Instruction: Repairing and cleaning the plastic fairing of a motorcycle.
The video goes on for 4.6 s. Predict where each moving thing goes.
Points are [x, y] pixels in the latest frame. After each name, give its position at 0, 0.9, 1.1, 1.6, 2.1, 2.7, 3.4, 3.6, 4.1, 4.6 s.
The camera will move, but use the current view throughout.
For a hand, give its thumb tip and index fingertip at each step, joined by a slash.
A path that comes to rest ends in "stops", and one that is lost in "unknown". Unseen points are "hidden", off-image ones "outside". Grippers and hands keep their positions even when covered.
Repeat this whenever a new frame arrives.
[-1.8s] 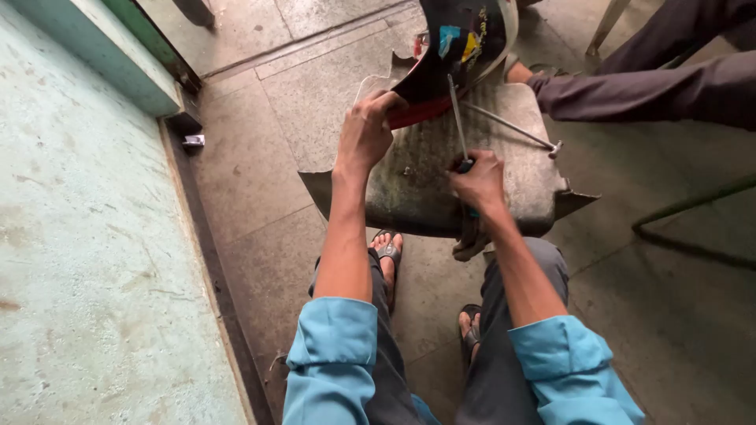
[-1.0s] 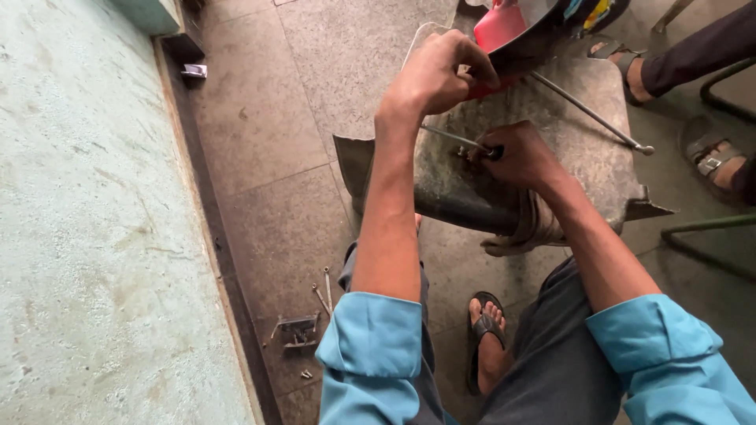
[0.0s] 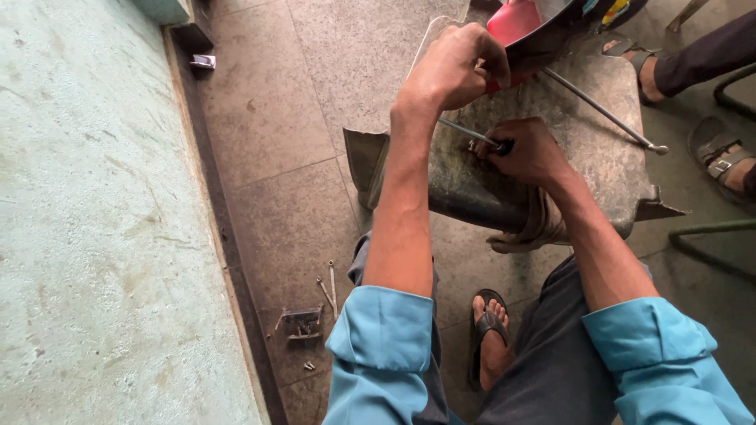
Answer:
red and black motorcycle fairing: [558, 24] [558, 21] [558, 21] [552, 25] [543, 34] [535, 40] [538, 45] [537, 45] [540, 33] [558, 20]
teal-handled screwdriver: [484, 139] [483, 134] [482, 132] [474, 148] [491, 129] [504, 112] [505, 125] [510, 117] [540, 116] [672, 157]
left hand: [481, 78]/[508, 74] [471, 58]/[487, 57] [472, 56]/[484, 55] [470, 52]/[481, 54] [470, 50]/[478, 51] [464, 54]/[478, 54] [466, 53]/[482, 47] [464, 54]/[483, 49] [506, 43]/outside [507, 32]/outside
right hand: [486, 155]/[483, 147] [500, 150]/[471, 125] [496, 148]/[481, 138] [479, 157]/[473, 148] [505, 148]/[503, 130] [520, 129]/[518, 122] [524, 137]/[512, 115] [527, 133]/[517, 118] [558, 137]/[541, 111] [676, 143]/[660, 139]

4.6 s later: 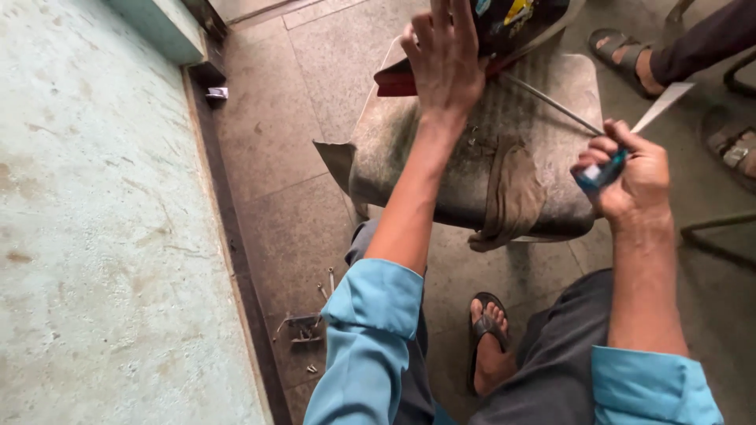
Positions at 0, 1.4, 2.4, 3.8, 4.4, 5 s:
red and black motorcycle fairing: [510, 24] outside outside outside outside outside
teal-handled screwdriver: [631, 137] [546, 147] [537, 140] [527, 132] [530, 143] [533, 148]
left hand: [471, 38]/outside [520, 45]/outside [500, 46]/outside [442, 71]/[453, 56] [440, 67]/[451, 62] [441, 72]/[453, 71]
right hand: [633, 124]/[618, 122] [552, 174]/[563, 149] [544, 169]/[555, 145] [556, 139]/[531, 138] [545, 154]/[527, 154] [557, 167]/[536, 151]

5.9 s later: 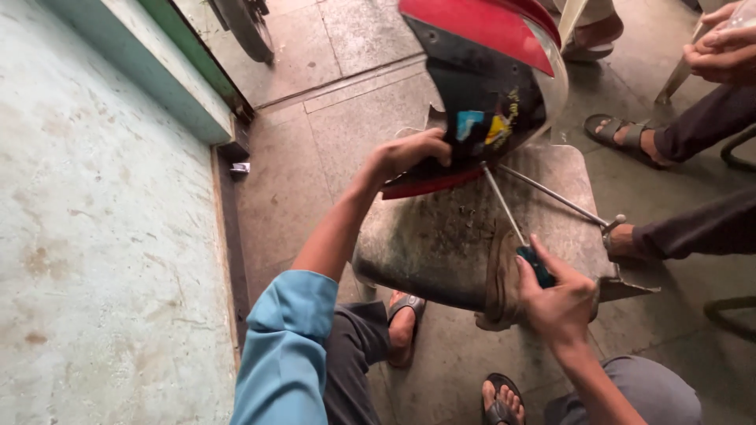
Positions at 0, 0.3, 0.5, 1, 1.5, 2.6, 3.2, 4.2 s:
red and black motorcycle fairing: [484, 90] [489, 93] [484, 91] [479, 88] [487, 91] [493, 87] [496, 79] [496, 77]
teal-handled screwdriver: [519, 234] [513, 242] [512, 233] [528, 220] [522, 221] [525, 219] [536, 222] [535, 217]
left hand: [447, 154]/[449, 153] [451, 153]/[446, 162] [450, 153]/[446, 160] [445, 142]/[441, 153] [451, 140]/[452, 132] [462, 131]/[458, 138] [469, 140]/[468, 144] [472, 143]/[464, 108]
right hand: [523, 259]/[533, 232] [537, 248]/[502, 253] [520, 251]/[504, 251] [547, 250]/[535, 219] [527, 252]/[539, 221] [571, 223]/[549, 217] [590, 229]/[556, 226] [560, 233]/[537, 234]

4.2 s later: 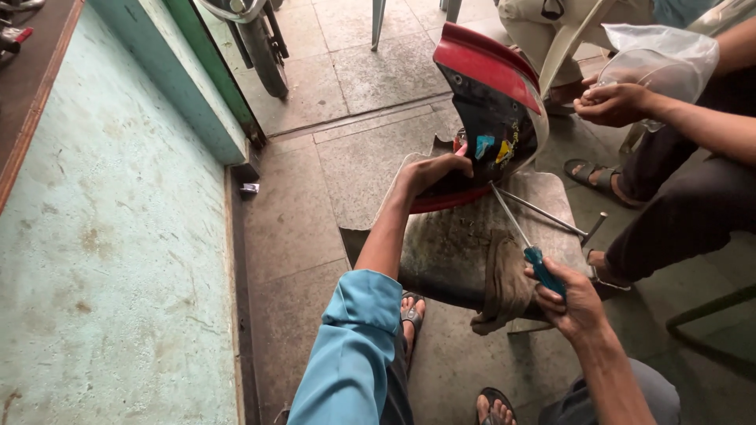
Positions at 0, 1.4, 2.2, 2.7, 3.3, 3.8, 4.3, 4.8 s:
red and black motorcycle fairing: [491, 118] [489, 120] [489, 120] [487, 123] [481, 111] [485, 117] [494, 123] [492, 138]
teal-handled screwdriver: [527, 243] [534, 235] [529, 234] [526, 235] [525, 237] [501, 237] [510, 237] [545, 240]
left hand: [470, 173]/[462, 144] [466, 164]/[460, 173] [462, 164]/[462, 174] [463, 166]/[461, 172] [460, 165]/[458, 172] [463, 161]/[461, 171] [467, 170]/[458, 134] [462, 168]/[457, 137]
right hand: [551, 258]/[529, 259] [571, 255]/[559, 255] [534, 264]/[547, 240] [537, 264]/[534, 251] [567, 255]/[542, 254] [521, 266]/[519, 239] [520, 256]/[528, 247] [566, 260]/[571, 252]

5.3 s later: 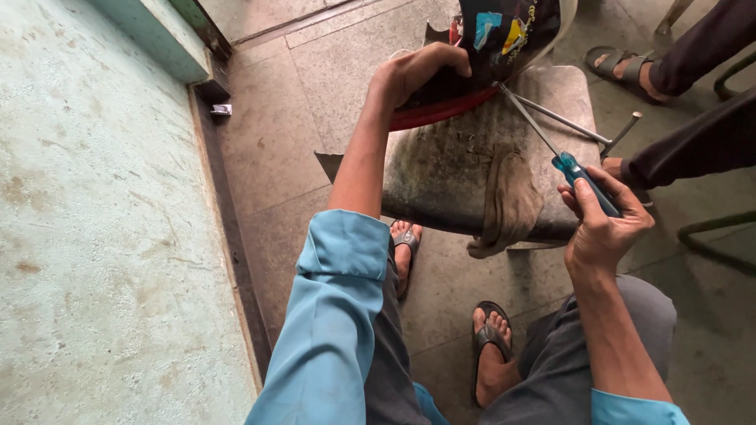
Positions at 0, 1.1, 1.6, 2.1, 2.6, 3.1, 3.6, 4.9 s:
red and black motorcycle fairing: [506, 33] [494, 47] [493, 49] [491, 52] [495, 52] [494, 47] [498, 19] outside
teal-handled screwdriver: [559, 155] [553, 154] [551, 157] [550, 156] [544, 160] [535, 166] [538, 169] [538, 156]
right hand: [580, 180]/[588, 168] [578, 180]/[585, 169] [577, 184]/[581, 173] [580, 183]/[584, 174] [582, 182]/[562, 186] [571, 188]/[552, 181] [578, 184]/[559, 173] [550, 188]/[565, 155]

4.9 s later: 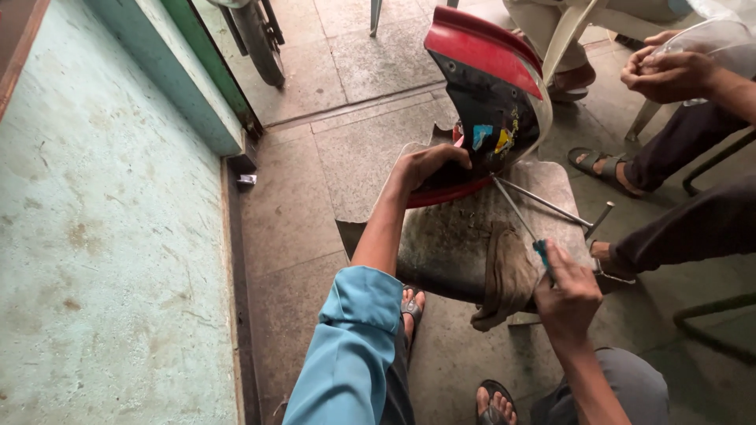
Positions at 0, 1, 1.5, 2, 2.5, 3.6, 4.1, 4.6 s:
left hand: [468, 161]/[465, 172] [467, 163]/[467, 171] [464, 157]/[462, 168] [463, 161]/[463, 169] [466, 160]/[465, 169] [463, 161]/[462, 169] [466, 157]/[466, 162] [471, 159]/[463, 131]
right hand: [545, 267]/[556, 238] [581, 253]/[548, 251] [527, 265]/[547, 251] [557, 262]/[548, 260] [570, 256]/[546, 258] [559, 257]/[556, 250] [542, 264]/[553, 251] [551, 261]/[557, 250]

